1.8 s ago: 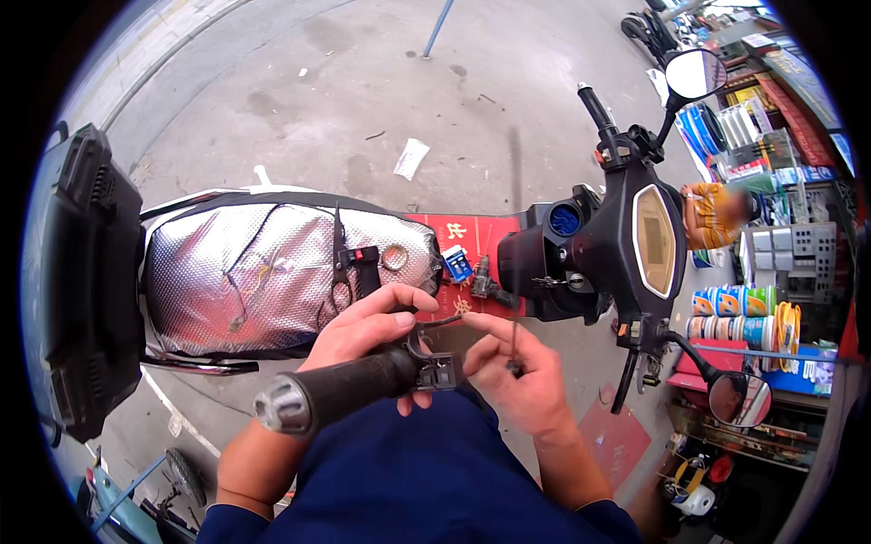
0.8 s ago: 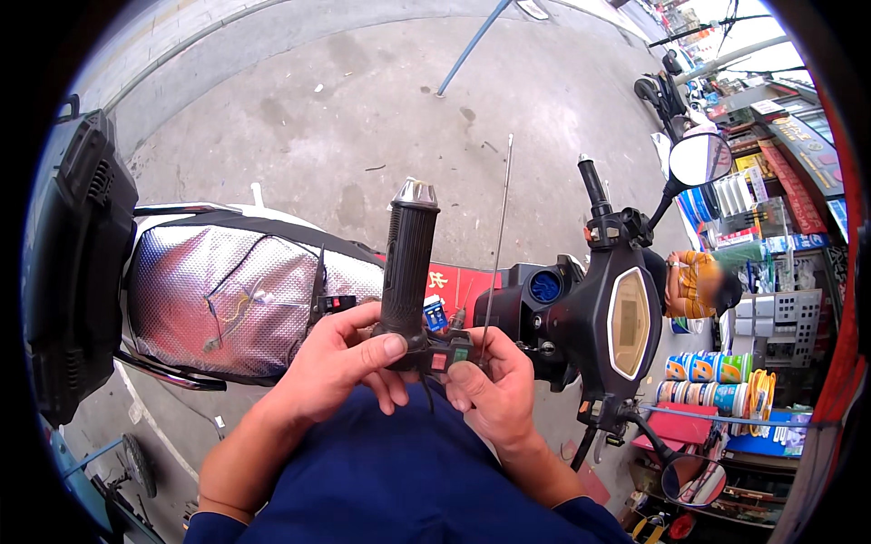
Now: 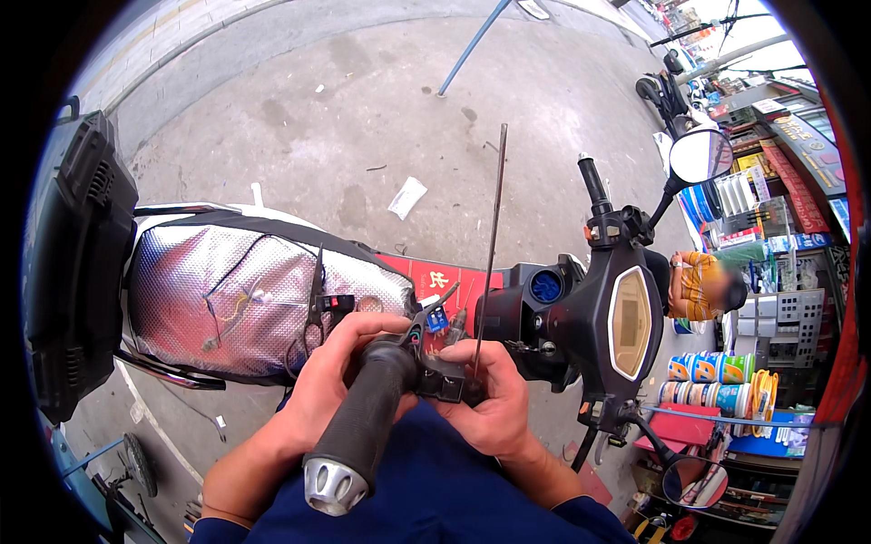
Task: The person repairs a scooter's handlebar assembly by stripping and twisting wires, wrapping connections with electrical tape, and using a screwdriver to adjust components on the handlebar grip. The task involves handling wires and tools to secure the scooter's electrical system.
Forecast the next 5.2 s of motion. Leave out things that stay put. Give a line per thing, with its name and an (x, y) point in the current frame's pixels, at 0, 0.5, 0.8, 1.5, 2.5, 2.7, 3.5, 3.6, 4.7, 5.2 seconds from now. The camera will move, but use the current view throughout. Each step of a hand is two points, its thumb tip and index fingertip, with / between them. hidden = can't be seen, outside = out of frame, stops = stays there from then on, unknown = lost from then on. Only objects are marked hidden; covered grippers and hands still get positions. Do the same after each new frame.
black throttle grip with switch housing: (367, 411) (368, 410) (354, 396) (360, 318) (423, 294) (410, 326) (350, 371) (346, 351) (348, 399) (371, 380)
long thin screwdriver: (487, 279) (483, 279) (482, 274) (457, 265) (440, 239) (451, 251) (425, 269) (417, 268) (380, 278) (395, 286)
left hand: (415, 404)/(402, 321) (409, 400)/(398, 322) (406, 397)/(396, 319) (403, 381)/(393, 324) (405, 374)/(393, 299) (398, 380)/(392, 300) (395, 392)/(386, 304) (395, 393)/(387, 308) (386, 384)/(384, 311) (392, 394)/(392, 315)
right hand: (430, 399)/(445, 353) (425, 397)/(442, 351) (422, 396)/(440, 350) (413, 384)/(429, 338) (413, 375)/(425, 338) (406, 380)/(427, 340) (396, 402)/(424, 358) (395, 401)/(426, 359) (386, 399)/(423, 356) (398, 391)/(426, 357)

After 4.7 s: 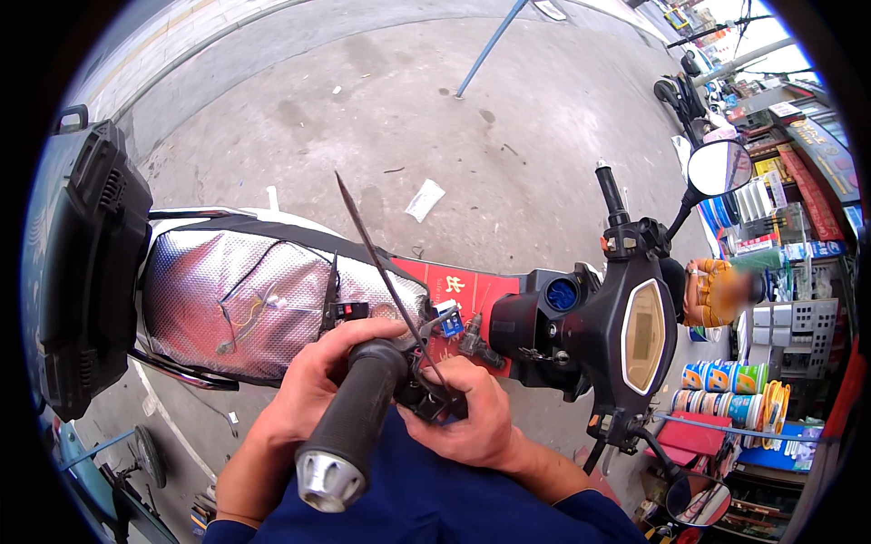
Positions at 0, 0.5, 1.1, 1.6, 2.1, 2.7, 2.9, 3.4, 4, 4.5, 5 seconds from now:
black throttle grip with switch housing: (358, 411) (381, 393) (363, 397) (362, 401) (374, 401) (372, 387) (441, 297) (447, 281) (441, 287) (432, 288) (420, 286)
long thin screwdriver: (392, 292) (407, 300) (434, 278) (436, 288) (437, 283) (437, 287) (471, 272) (441, 283) (432, 284) (427, 281) (400, 288)
left hand: (395, 397)/(395, 325) (401, 407)/(404, 329) (395, 404)/(396, 327) (394, 403)/(393, 328) (396, 399)/(395, 328) (392, 409)/(397, 332) (412, 389)/(404, 314) (423, 346)/(417, 302) (415, 349)/(412, 306) (387, 360)/(398, 290) (372, 375)/(376, 280)
right hand: (395, 411)/(432, 372) (407, 403)/(435, 373) (411, 399)/(432, 359) (410, 402)/(425, 365) (403, 401)/(428, 364) (406, 403)/(430, 368) (414, 386)/(429, 362) (450, 354)/(421, 346) (456, 354)/(418, 355) (440, 353)/(404, 348) (429, 352)/(398, 352)

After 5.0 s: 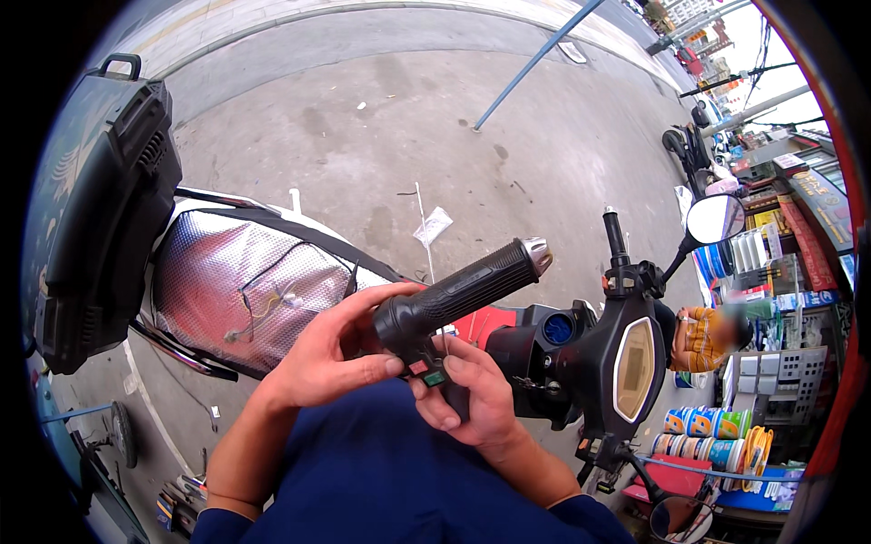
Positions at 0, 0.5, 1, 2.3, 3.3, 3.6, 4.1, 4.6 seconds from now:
black throttle grip with switch housing: (455, 296) (456, 297) (453, 299) (456, 298) (377, 358) (359, 374) (366, 347) (367, 348)
long thin screwdriver: (434, 296) (435, 297) (433, 297) (436, 295) (430, 263) (436, 267) (438, 279) (439, 278)
left hand: (405, 370)/(416, 286) (408, 372)/(416, 285) (412, 373)/(419, 287) (415, 379)/(416, 289) (413, 379)/(403, 286) (417, 383)/(399, 290) stops
right hand: (454, 356)/(424, 355) (455, 356)/(425, 355) (452, 355)/(423, 356) (453, 360)/(419, 354) (416, 388)/(429, 346) stops

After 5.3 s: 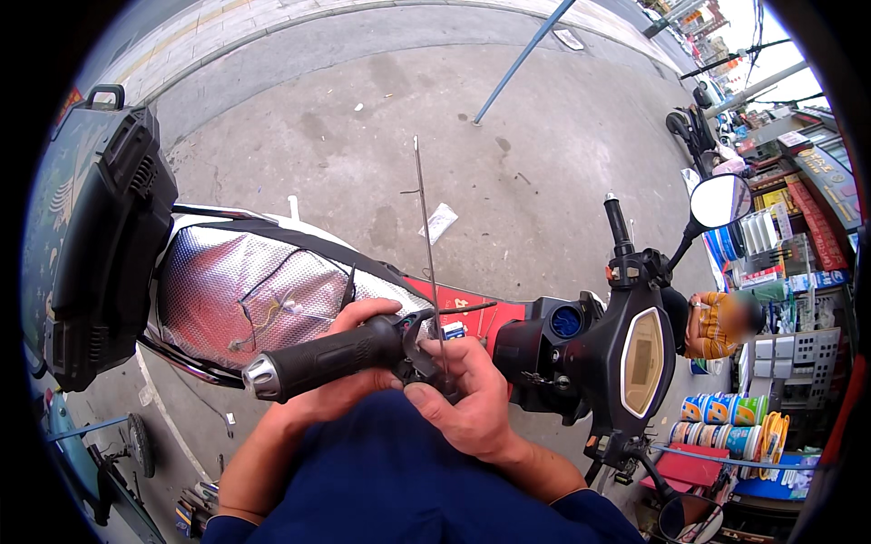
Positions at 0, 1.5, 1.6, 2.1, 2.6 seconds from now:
black throttle grip with switch housing: (340, 356) (354, 336) (352, 342) (345, 358) (317, 359)
long thin screwdriver: (433, 276) (409, 292) (410, 289) (407, 283) (375, 283)
left hand: (405, 383)/(394, 306) (392, 378)/(374, 313) (393, 380)/(375, 316) (389, 376)/(374, 316) (362, 371)/(341, 314)
right hand: (410, 392)/(423, 347) (417, 359)/(406, 346) (416, 359)/(406, 344) (410, 368)/(403, 340) (379, 365)/(380, 337)

